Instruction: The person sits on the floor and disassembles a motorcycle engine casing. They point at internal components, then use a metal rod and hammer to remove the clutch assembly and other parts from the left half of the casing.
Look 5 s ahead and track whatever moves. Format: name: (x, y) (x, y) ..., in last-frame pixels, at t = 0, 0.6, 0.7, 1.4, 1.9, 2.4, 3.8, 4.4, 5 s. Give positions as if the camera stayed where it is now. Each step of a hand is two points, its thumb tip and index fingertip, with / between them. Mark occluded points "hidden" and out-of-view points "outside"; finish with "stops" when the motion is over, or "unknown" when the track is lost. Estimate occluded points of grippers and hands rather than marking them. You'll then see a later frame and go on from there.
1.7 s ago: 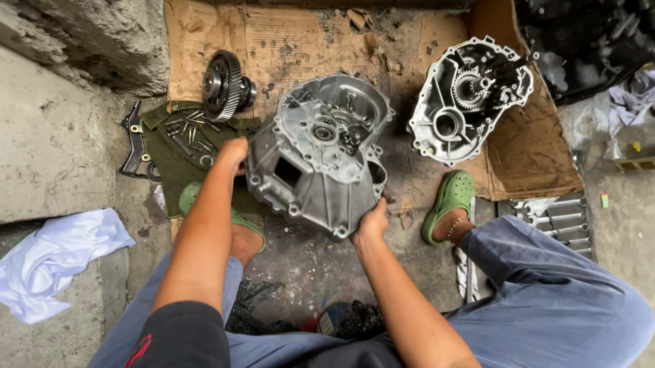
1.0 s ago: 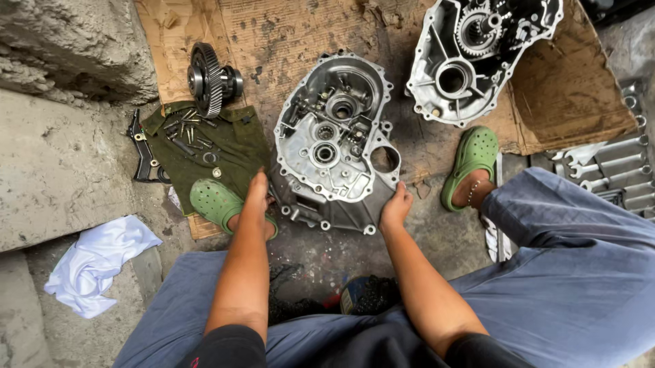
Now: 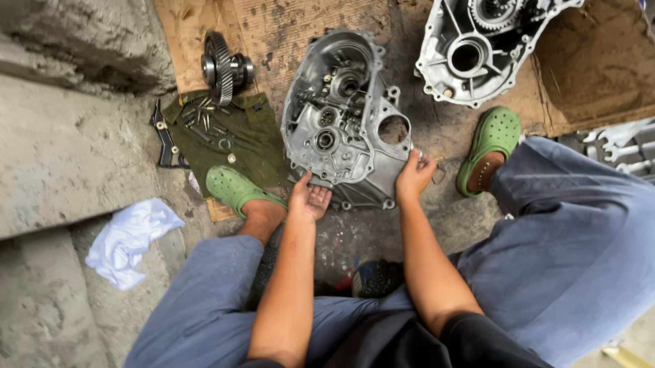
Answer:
silver engine casing half with dark flange: (341, 121) (326, 112) (327, 113) (355, 119) stops
left hand: (308, 163)/(321, 169) (287, 163)/(311, 169) (288, 166)/(312, 174) (320, 156)/(307, 164) (320, 125)/(280, 127) (319, 119)/(285, 128) (327, 114)/(272, 118) (320, 117)/(320, 111) (317, 120)/(317, 118)
right hand: (417, 136)/(423, 145) (410, 125)/(408, 126) (408, 128)/(414, 130) (400, 118)/(415, 113) (397, 125)/(404, 125) (397, 124)/(403, 127) (398, 126)/(402, 130) stops

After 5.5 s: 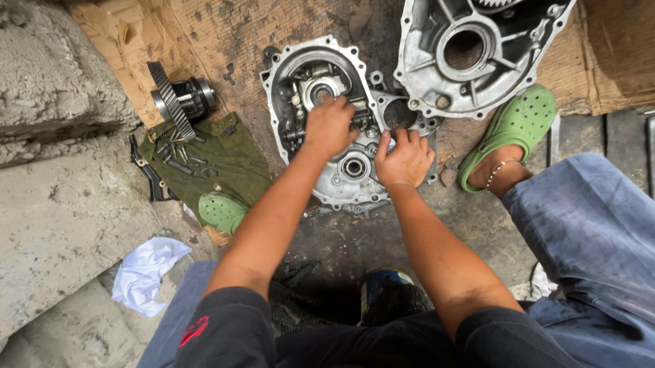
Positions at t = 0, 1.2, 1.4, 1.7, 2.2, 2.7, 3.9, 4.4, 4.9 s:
silver engine casing half with dark flange: (333, 125) (333, 125) (333, 125) (333, 125) (333, 125) (333, 125) (345, 120) (345, 122) (337, 125)
left hand: (354, 133)/(347, 115) (366, 126)/(357, 117) (366, 128)/(358, 118) (364, 129)/(358, 121) (368, 126)/(363, 123) (368, 124)/(365, 122) (312, 144)/(287, 135) (311, 143)/(288, 138) (303, 147)/(272, 140)
right hand: (385, 133)/(395, 133) (384, 133)/(395, 134) (385, 134)/(395, 135) (385, 134)/(395, 135) (386, 134)/(395, 135) (385, 133)/(393, 134) (379, 97)/(387, 104) (379, 98)/(382, 104) (374, 102)/(383, 119)

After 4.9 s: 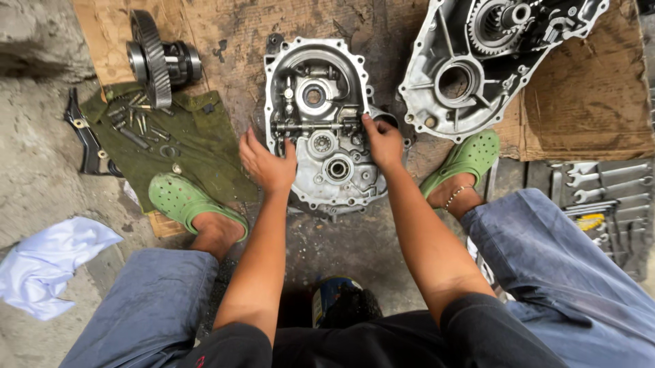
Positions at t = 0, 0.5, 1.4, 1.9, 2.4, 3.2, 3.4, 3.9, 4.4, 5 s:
left hand: (287, 141)/(257, 127) (289, 128)/(293, 115) (289, 126)/(290, 126) (289, 121)/(288, 122) (291, 123)/(290, 122) (293, 130)/(289, 123) (326, 135)/(324, 124) (354, 134)/(346, 127) (344, 142)/(344, 124) (342, 134)/(346, 129)
right hand: (364, 113)/(367, 131) (364, 112)/(368, 123) (376, 118)/(380, 105) (379, 111)/(384, 96) (370, 117)/(376, 103) stops

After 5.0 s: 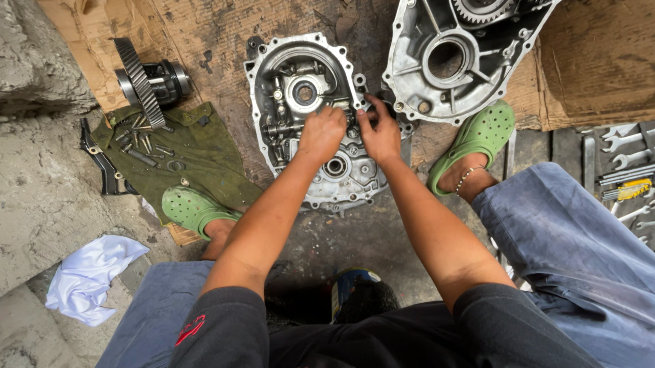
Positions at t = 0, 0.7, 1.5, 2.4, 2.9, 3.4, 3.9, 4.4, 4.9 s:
long flat metal bar: (511, 155) (511, 155) (511, 155) (514, 204) (630, 284) (533, 266) (418, 246) (409, 227) (404, 217)
left hand: (337, 127)/(340, 122) (340, 133)/(340, 117) (305, 142)/(291, 128) (229, 159)/(218, 151) (235, 156)/(222, 148) (274, 102)/(269, 99) (269, 130)/(268, 126) (282, 122)/(284, 118) (282, 122)/(283, 118)
right hand: (355, 105)/(364, 88) (354, 103)/(362, 83) outside (506, 243)/(521, 232) (596, 266)/(625, 251) outside (433, 271)/(423, 232) (413, 245)/(409, 211) (409, 235)/(403, 206)

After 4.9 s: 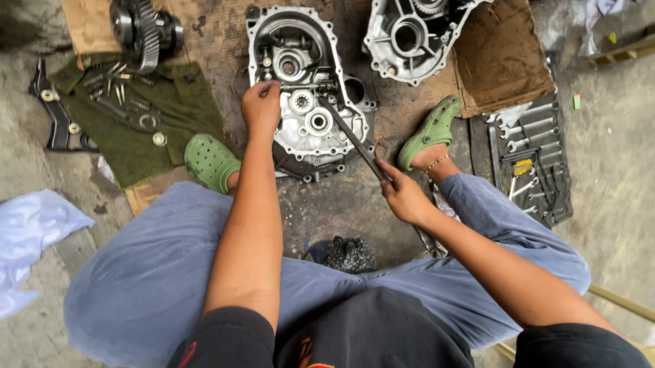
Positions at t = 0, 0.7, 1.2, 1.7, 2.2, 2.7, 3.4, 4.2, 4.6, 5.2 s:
left hand: (279, 77)/(278, 77) (287, 72)/(284, 72) (282, 75)/(279, 75) (288, 75)/(282, 74) (289, 76)/(286, 78) (291, 81)/(288, 81) (288, 83)/(279, 85) (288, 85)/(282, 84) stops
right hand: (382, 184)/(377, 160) (378, 179)/(375, 156) (379, 182)/(375, 157) (380, 194)/(377, 169) (392, 189)/(386, 164) (387, 189)/(386, 164) (395, 190)/(392, 167) (377, 188)/(376, 166) (395, 192)/(393, 171) (379, 189)/(380, 171)

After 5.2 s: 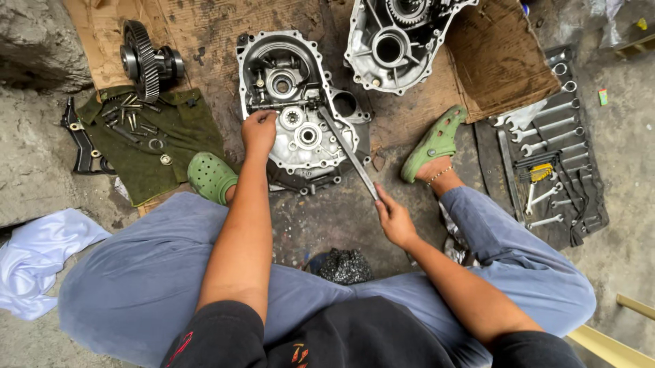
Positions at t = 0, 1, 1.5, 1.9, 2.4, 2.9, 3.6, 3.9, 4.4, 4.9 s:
long flat metal bar: (366, 180) (371, 177) (373, 175) (370, 175) (375, 173) (370, 170) (368, 167) (366, 165) (378, 174) (360, 175)
left hand: (277, 107)/(276, 105) (272, 107)/(268, 107) (271, 106)/(270, 107) (227, 100)/(247, 108) (232, 104)/(250, 112) (230, 107)/(252, 114) (234, 105)/(250, 111) (238, 105)/(253, 112) (239, 104)/(253, 109) (238, 107)/(252, 115)
right hand: (374, 200)/(374, 182) (384, 194)/(381, 175) (385, 193)/(383, 175) (382, 197)/(381, 179) (390, 194)/(387, 176) (385, 191)/(382, 174) (383, 185)/(381, 168) (383, 187)/(381, 171) (395, 196)/(393, 178) (374, 201)/(374, 184)

